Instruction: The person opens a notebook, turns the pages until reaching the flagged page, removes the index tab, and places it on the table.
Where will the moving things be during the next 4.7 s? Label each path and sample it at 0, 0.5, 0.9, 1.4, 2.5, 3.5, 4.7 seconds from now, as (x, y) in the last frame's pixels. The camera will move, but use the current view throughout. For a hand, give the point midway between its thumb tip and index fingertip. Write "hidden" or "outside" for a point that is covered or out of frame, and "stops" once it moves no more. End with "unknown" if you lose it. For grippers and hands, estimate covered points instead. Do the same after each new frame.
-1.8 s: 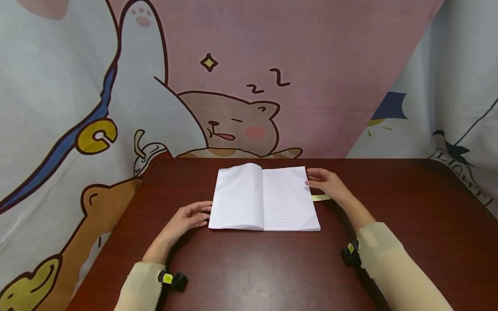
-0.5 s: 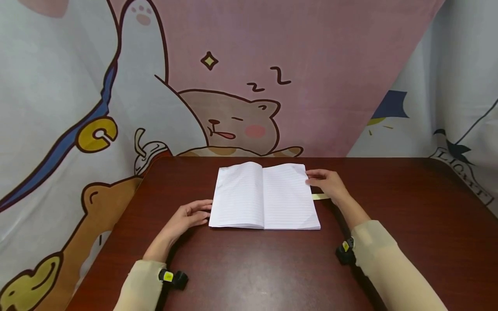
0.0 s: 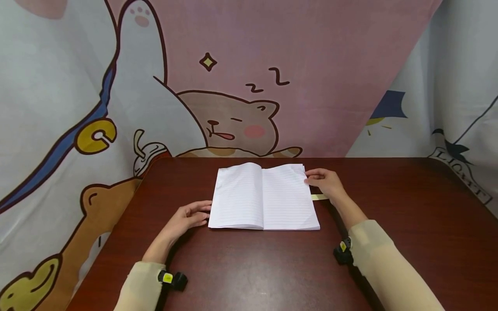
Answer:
right hand: (311, 177) (312, 178) (311, 180) (309, 179) (299, 183) (291, 186) (268, 194)

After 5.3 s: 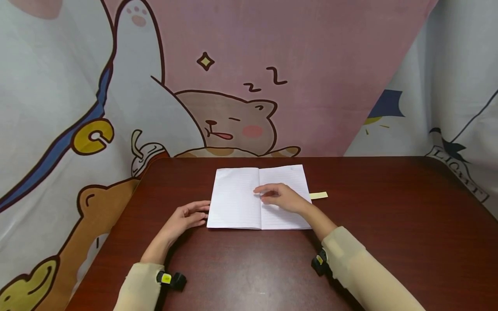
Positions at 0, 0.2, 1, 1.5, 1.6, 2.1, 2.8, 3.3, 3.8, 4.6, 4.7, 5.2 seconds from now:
right hand: (263, 197) (263, 195) (271, 188) (280, 185) (281, 184) (293, 179) (305, 177) (310, 173) (311, 178) (311, 181) (311, 181) (301, 182)

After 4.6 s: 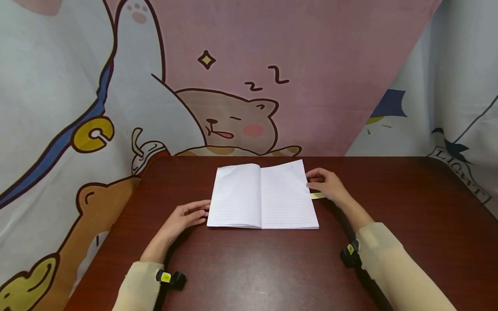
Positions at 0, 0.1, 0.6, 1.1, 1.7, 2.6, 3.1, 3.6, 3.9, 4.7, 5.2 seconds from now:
right hand: (312, 180) (312, 181) (302, 182) (296, 185) (281, 188) (262, 196) (263, 196) (283, 184) (299, 179) (311, 184) (312, 184)

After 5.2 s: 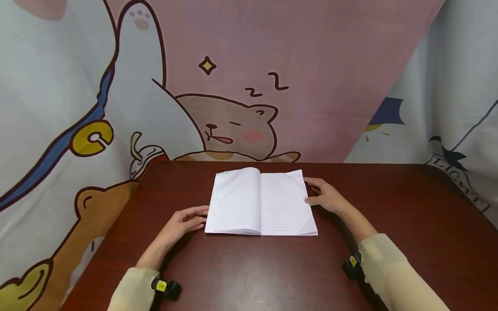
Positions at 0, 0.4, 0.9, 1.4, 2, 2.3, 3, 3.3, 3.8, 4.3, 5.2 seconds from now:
right hand: (311, 190) (310, 188) (310, 190) (311, 190) (310, 190) (308, 190) (308, 181) (307, 181) (307, 182) (309, 178) (298, 181)

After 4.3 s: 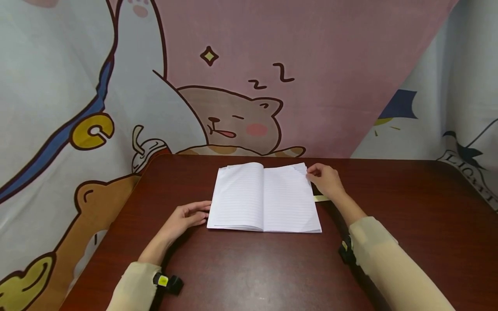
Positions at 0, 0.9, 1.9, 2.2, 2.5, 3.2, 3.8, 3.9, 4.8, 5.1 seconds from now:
right hand: (314, 174) (303, 177) (293, 185) (290, 186) (286, 188) (273, 189) (263, 196) (262, 197) (269, 195) (275, 191)

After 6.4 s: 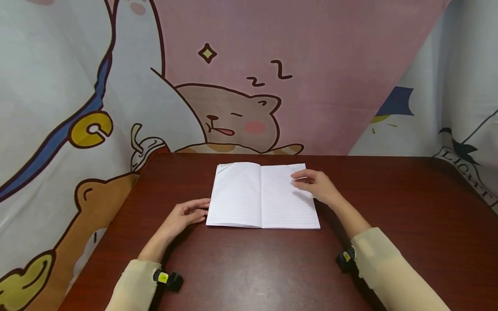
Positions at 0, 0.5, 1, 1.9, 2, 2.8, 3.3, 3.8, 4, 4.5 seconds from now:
right hand: (298, 181) (307, 177) (311, 178) (311, 182) (312, 182) (307, 177) (302, 177) (297, 177) (294, 175) (288, 174)

